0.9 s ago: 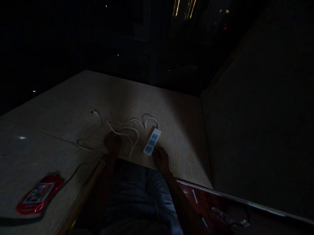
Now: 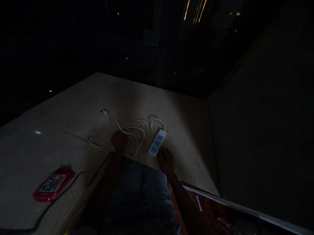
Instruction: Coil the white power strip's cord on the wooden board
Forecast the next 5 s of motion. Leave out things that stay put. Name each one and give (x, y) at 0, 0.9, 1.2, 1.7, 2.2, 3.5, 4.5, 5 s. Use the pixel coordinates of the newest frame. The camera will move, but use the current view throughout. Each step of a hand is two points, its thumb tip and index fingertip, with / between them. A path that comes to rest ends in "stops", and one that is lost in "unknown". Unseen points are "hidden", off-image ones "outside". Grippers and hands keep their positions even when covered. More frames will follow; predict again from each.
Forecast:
white power cord with plug: (132, 129) (132, 129) (132, 129) (131, 129) (124, 128) (172, 155) (169, 157) (172, 163)
left hand: (124, 134)/(124, 131) (120, 138)/(122, 131) (109, 124)/(108, 120) (108, 128)/(110, 127) (102, 109)/(104, 106) (153, 161)/(153, 155) (155, 145)/(160, 144) (155, 139)/(164, 135)
right hand: (160, 153)/(158, 150) (160, 153)/(159, 150) (160, 153)/(159, 150) (160, 152)/(160, 150) (160, 151)/(159, 150) (236, 169)/(229, 160) (225, 172)/(219, 166) (219, 165)/(214, 167)

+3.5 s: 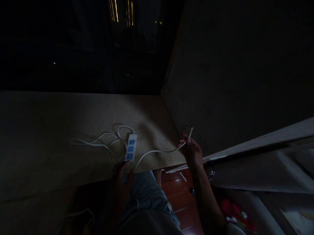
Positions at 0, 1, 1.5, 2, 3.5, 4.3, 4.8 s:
white power strip with blue sockets: (131, 148) (131, 148) (131, 149) (131, 150) (28, 161) (40, 163) (47, 165)
white power cord with plug: (147, 153) (147, 157) (151, 160) (155, 159) (122, 167) (116, 166) (112, 161)
left hand: (131, 168)/(130, 163) (128, 153)/(134, 149) (127, 147)/(135, 139) (127, 150)/(137, 136) (49, 149)/(24, 164) unknown
right hand: (187, 140)/(183, 136) (184, 145)/(180, 143) (180, 142)/(178, 145) (177, 138)/(178, 142) (174, 128)/(176, 131) (168, 130)/(170, 137) (165, 143)/(173, 149)

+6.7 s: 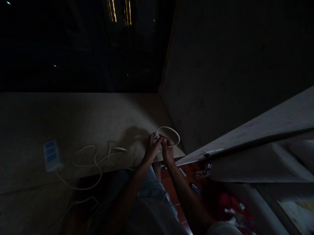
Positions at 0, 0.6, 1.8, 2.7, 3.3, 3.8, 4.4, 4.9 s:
white power cord with plug: (168, 129) (173, 131) (153, 152) (148, 152) (146, 144) (153, 145) (159, 140) (165, 137)
left hand: (162, 137)/(158, 135) (150, 171)/(151, 170) (136, 150)/(137, 149) (135, 147)/(135, 153) (134, 145)/(135, 155) (134, 148)/(136, 147) (138, 150)/(136, 144) (135, 147)/(137, 147)
right hand: (165, 139)/(161, 137) (169, 133)/(165, 136) unknown

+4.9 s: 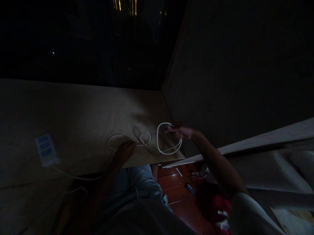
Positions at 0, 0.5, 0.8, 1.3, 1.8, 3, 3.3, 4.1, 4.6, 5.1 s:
white power cord with plug: (167, 139) (166, 134) (170, 131) (168, 137) (161, 143) (159, 155) (159, 153) (162, 141) stops
left hand: (134, 147)/(136, 146) (120, 148)/(127, 146) (101, 139)/(105, 136) (110, 124)/(104, 127) (124, 127)/(122, 122) (157, 138)/(155, 141) (156, 135)/(153, 143) (149, 126)/(153, 134) (143, 128)/(149, 134) (149, 137)/(152, 141)
right hand: (167, 128)/(167, 133) (173, 119)/(177, 121) (176, 113)/(182, 116) (172, 128)/(179, 128) (157, 137)/(166, 134) (152, 149)/(153, 146) (157, 146)/(157, 143) (174, 147)/(163, 139) (172, 144)/(162, 142) (178, 129)/(168, 138)

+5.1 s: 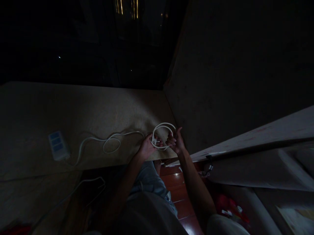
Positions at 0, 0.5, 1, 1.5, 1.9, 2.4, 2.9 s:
white power cord with plug: (164, 136) (164, 140) (153, 131) (146, 131) (143, 131) (150, 128) (152, 129)
right hand: (180, 126)/(171, 135) (175, 122)/(172, 134) (166, 138)/(159, 130) (156, 153)/(156, 145) (147, 157)/(145, 154) (157, 141)/(153, 140) (156, 138)/(156, 135)

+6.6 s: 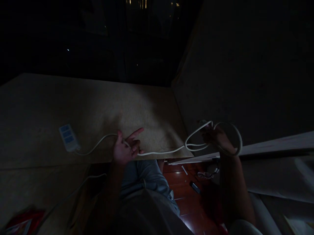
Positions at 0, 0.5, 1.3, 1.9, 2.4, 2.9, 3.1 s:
white power cord with plug: (201, 138) (179, 148) (173, 148) (165, 149) (162, 149) (160, 142) (161, 138)
left hand: (123, 130)/(143, 130) (143, 137)/(149, 142) (147, 171)/(147, 178) (164, 141)/(162, 129) (164, 141)/(159, 139) (164, 131)/(160, 132) (160, 125)/(158, 129)

